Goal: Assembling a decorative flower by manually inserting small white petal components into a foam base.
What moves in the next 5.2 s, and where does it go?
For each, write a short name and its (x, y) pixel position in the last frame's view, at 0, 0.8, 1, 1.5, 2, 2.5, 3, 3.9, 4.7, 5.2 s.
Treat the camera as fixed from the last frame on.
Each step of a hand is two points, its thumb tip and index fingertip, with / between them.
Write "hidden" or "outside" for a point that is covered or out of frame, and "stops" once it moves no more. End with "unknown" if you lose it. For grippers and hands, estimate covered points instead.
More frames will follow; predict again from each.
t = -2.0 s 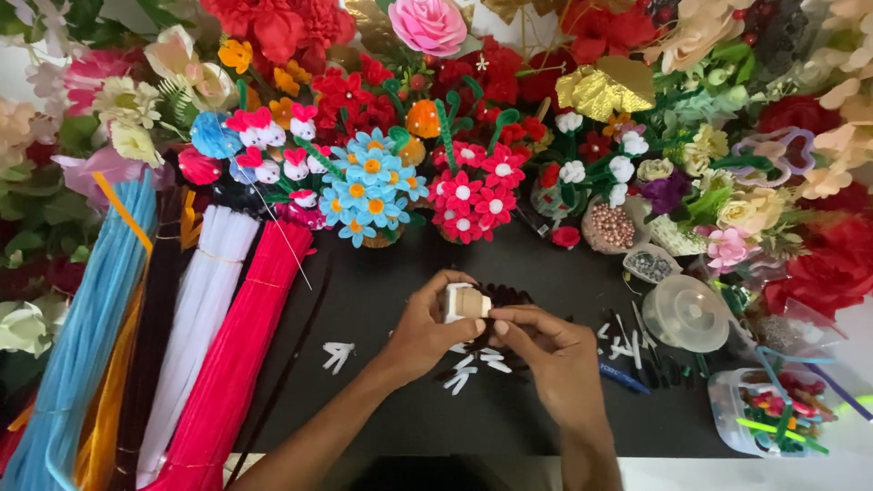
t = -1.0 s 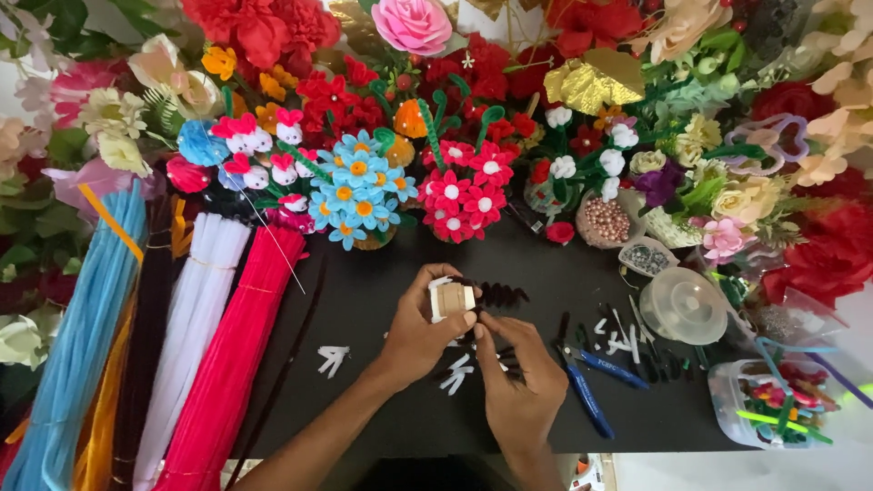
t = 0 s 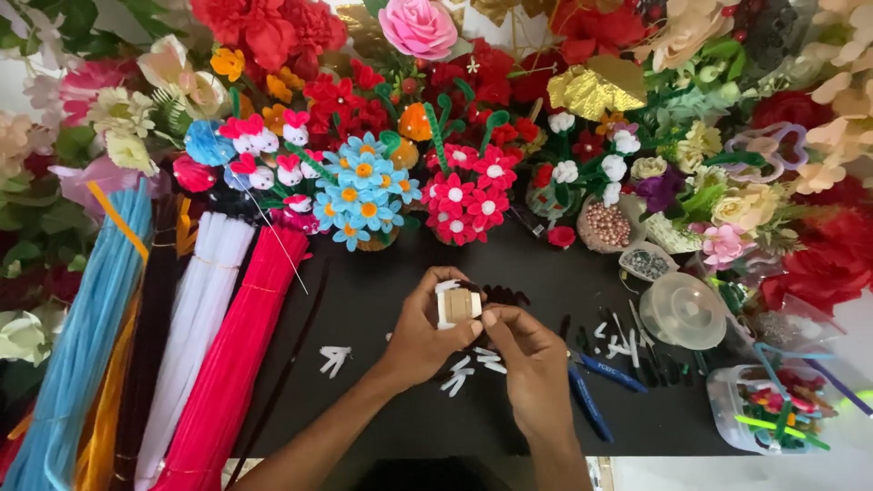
V-shaped white and brown pipe cleaner piece: (487, 355) (487, 355) (487, 355) (487, 355) (487, 355) (486, 352) (514, 321) (472, 302) (481, 308) hidden
left hand: (482, 321)/(468, 288) (482, 313)/(465, 283) (480, 314)/(465, 282) (487, 316)/(470, 286) (484, 321)/(467, 277) (467, 340)/(454, 275) (488, 339)/(468, 266) (479, 311)/(471, 280) (486, 328)/(473, 275) (483, 317)/(477, 277)
right hand: (486, 315)/(477, 320) (490, 317)/(486, 312) (488, 319)/(484, 309) (491, 315)/(481, 316) (511, 313)/(504, 312) (504, 362)/(495, 347) (527, 339)/(524, 332) (480, 327)/(483, 304) (489, 319)/(490, 302) (487, 329)/(489, 307)

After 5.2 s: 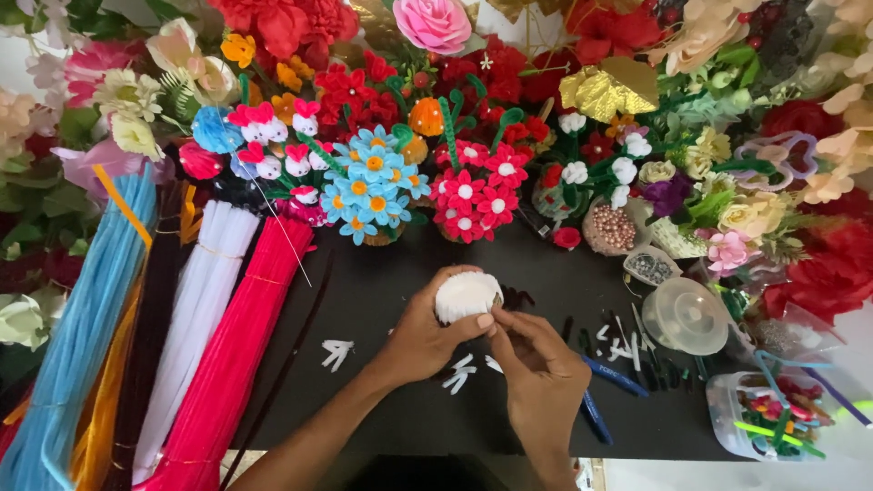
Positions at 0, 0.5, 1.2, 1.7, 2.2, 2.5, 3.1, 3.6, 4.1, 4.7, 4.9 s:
round foam base covered in white and brown pipe cleaners: (468, 299) (470, 303) (471, 314) (468, 318) (467, 320) (468, 322) (468, 325) (469, 328) (472, 338) (471, 326) (470, 327)
left hand: (490, 318)/(484, 278) (491, 318)/(489, 289) (490, 335)/(493, 305) (491, 336)/(498, 313) (489, 336)/(494, 314) (489, 339)/(495, 315) (486, 340)/(494, 320) (496, 350)/(495, 325) (497, 366)/(497, 341) (489, 347)/(498, 327) (494, 346)/(498, 327)
right hand: (494, 330)/(497, 308) (490, 336)/(494, 310) (507, 344)/(503, 323) (498, 341)/(492, 321) (496, 341)/(497, 317) (501, 339)/(496, 316) (503, 341)/(497, 325) (499, 348)/(492, 332) (502, 355)/(493, 353) (498, 352)/(492, 332) (498, 350)/(491, 329)

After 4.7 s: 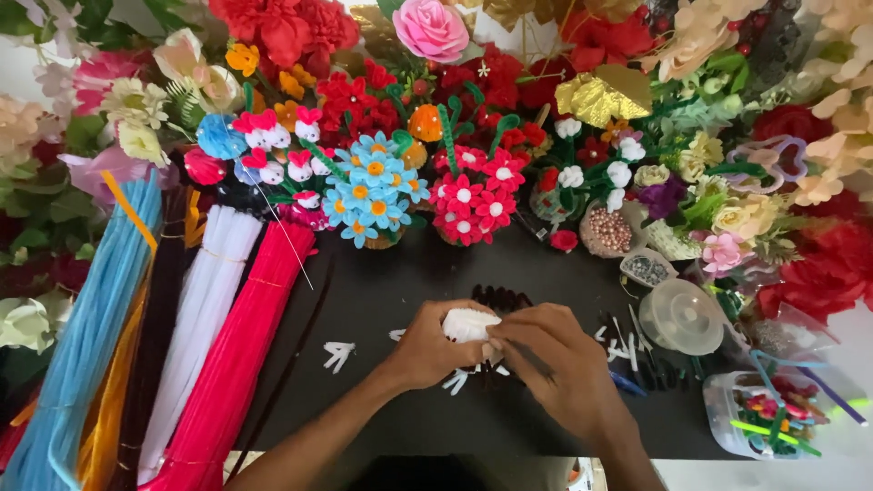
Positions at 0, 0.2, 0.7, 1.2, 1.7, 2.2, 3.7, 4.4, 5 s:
round foam base covered in white and brown pipe cleaners: (469, 326) (469, 327) (468, 331) (470, 330) (459, 301) (454, 295) (468, 311) (468, 319) (470, 320)
left hand: (488, 348)/(497, 327) (493, 346)/(496, 328) (496, 356)/(494, 331) (496, 354)/(495, 325) (477, 313)/(474, 287) (465, 297)/(465, 279) (492, 337)/(486, 302) (498, 350)/(491, 312) (495, 349)/(493, 312)
right hand: (496, 351)/(490, 332) (496, 349)/(489, 329) (494, 345)/(485, 336) (493, 332)/(491, 350) (487, 341)/(488, 322) (477, 328)/(474, 317) (496, 325)/(489, 315) (493, 331)/(486, 336) (495, 338)/(484, 339)

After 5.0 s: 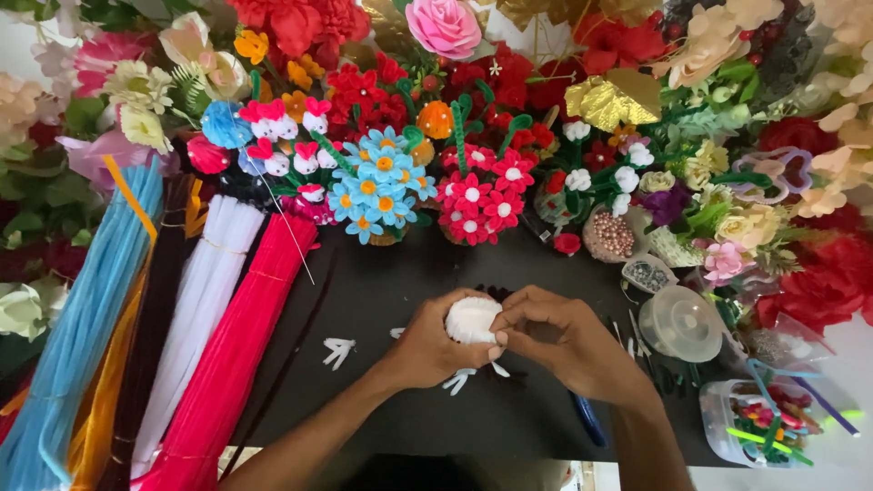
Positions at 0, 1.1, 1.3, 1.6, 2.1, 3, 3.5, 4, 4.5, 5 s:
round foam base covered in white and brown pipe cleaners: (473, 321) (456, 292) (455, 291) (453, 291) (459, 291) (466, 301) stops
left hand: (498, 350)/(497, 313) (474, 301)/(468, 278) (471, 299)/(467, 275) (461, 291)/(462, 276) (461, 287)/(469, 279) (478, 312)/(479, 284) (481, 313)/(472, 282) (480, 310)/(472, 283) (485, 316)/(474, 284) (486, 318)/(479, 286)
right hand: (499, 339)/(489, 339) (478, 333)/(479, 322) (477, 328)/(477, 322) (475, 320)/(472, 317) (479, 315)/(476, 316) (506, 323)/(502, 313) (499, 325)/(501, 316) (493, 328)/(500, 313) (497, 321)/(496, 320) (501, 323)/(494, 325)

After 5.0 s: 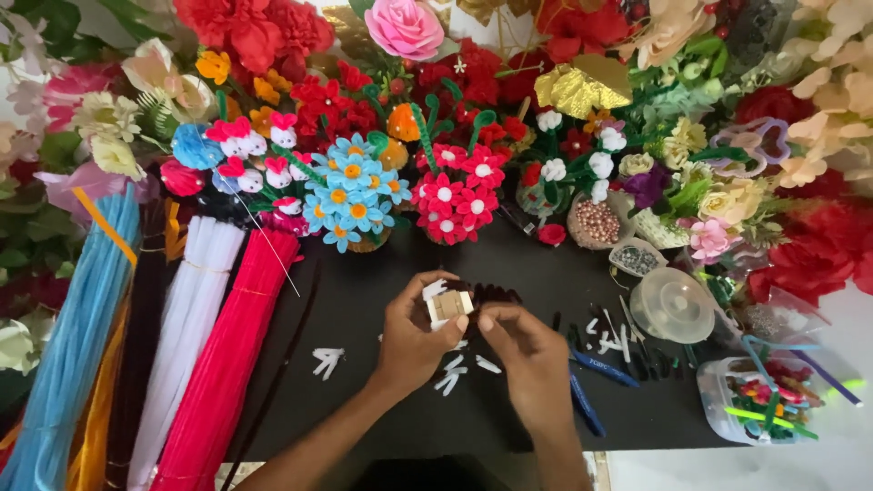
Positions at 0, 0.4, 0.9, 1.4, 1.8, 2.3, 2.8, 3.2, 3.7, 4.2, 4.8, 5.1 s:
narrow white and brown pipe cleaner piece: (488, 364) (488, 364) (488, 364) (488, 364) (488, 364) (488, 364) (488, 364) (488, 364) (488, 364) (485, 364) (481, 327) (479, 322)
left hand: (467, 316)/(459, 285) (468, 316)/(458, 284) (471, 322)/(459, 286) (462, 313)/(471, 286) (487, 347)/(474, 271) (485, 350)/(480, 278) (458, 314)/(474, 291) (470, 330)/(475, 293) (457, 328)/(442, 267) (451, 327)/(438, 263) (471, 340)/(483, 285) (477, 331)/(481, 292)
right hand: (483, 320)/(476, 323) (477, 337)/(480, 313) (477, 322)/(472, 320) (485, 319)/(476, 318) (498, 312)/(487, 303) (493, 323)/(476, 310) (477, 348)/(484, 311) (478, 345)/(481, 319) (510, 343)/(507, 327) (496, 375)/(493, 367) (497, 332)/(491, 326) (490, 335)/(487, 324)

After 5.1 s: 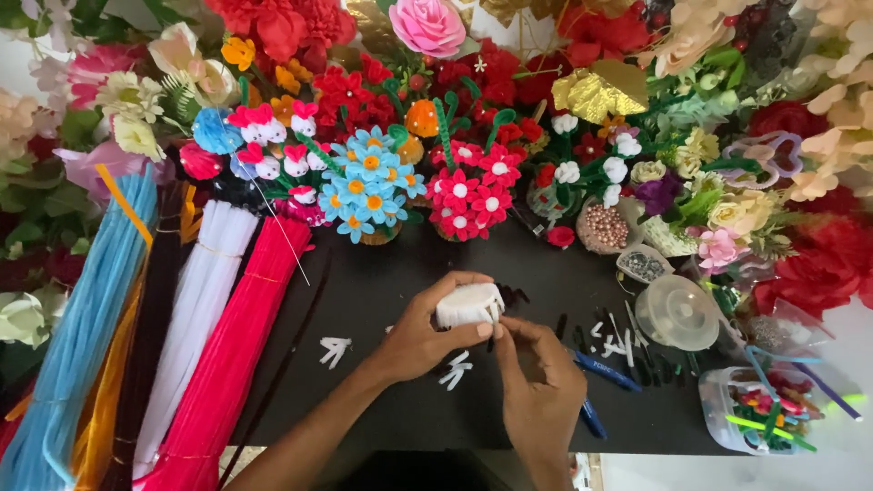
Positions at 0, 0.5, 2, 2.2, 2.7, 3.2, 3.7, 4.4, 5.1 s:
round foam base covered in white and brown pipe cleaners: (469, 308) (463, 307) (463, 323) (465, 335) (466, 339) (467, 336) (467, 337) (463, 330) (463, 330)
left hand: (489, 327)/(493, 289) (483, 320)/(486, 294) (488, 335)/(491, 315) (493, 354)/(497, 336) (496, 360)/(497, 346) (500, 363)/(495, 340) (497, 360)/(494, 337) (493, 351)/(494, 327) (493, 353)/(493, 330)
right hand: (502, 331)/(498, 321) (486, 345)/(491, 326) (501, 340)/(497, 327) (490, 347)/(484, 336) (490, 344)/(478, 346) (489, 333)/(479, 335) (486, 331)/(480, 339) (495, 342)/(488, 324) (489, 345)/(480, 328)

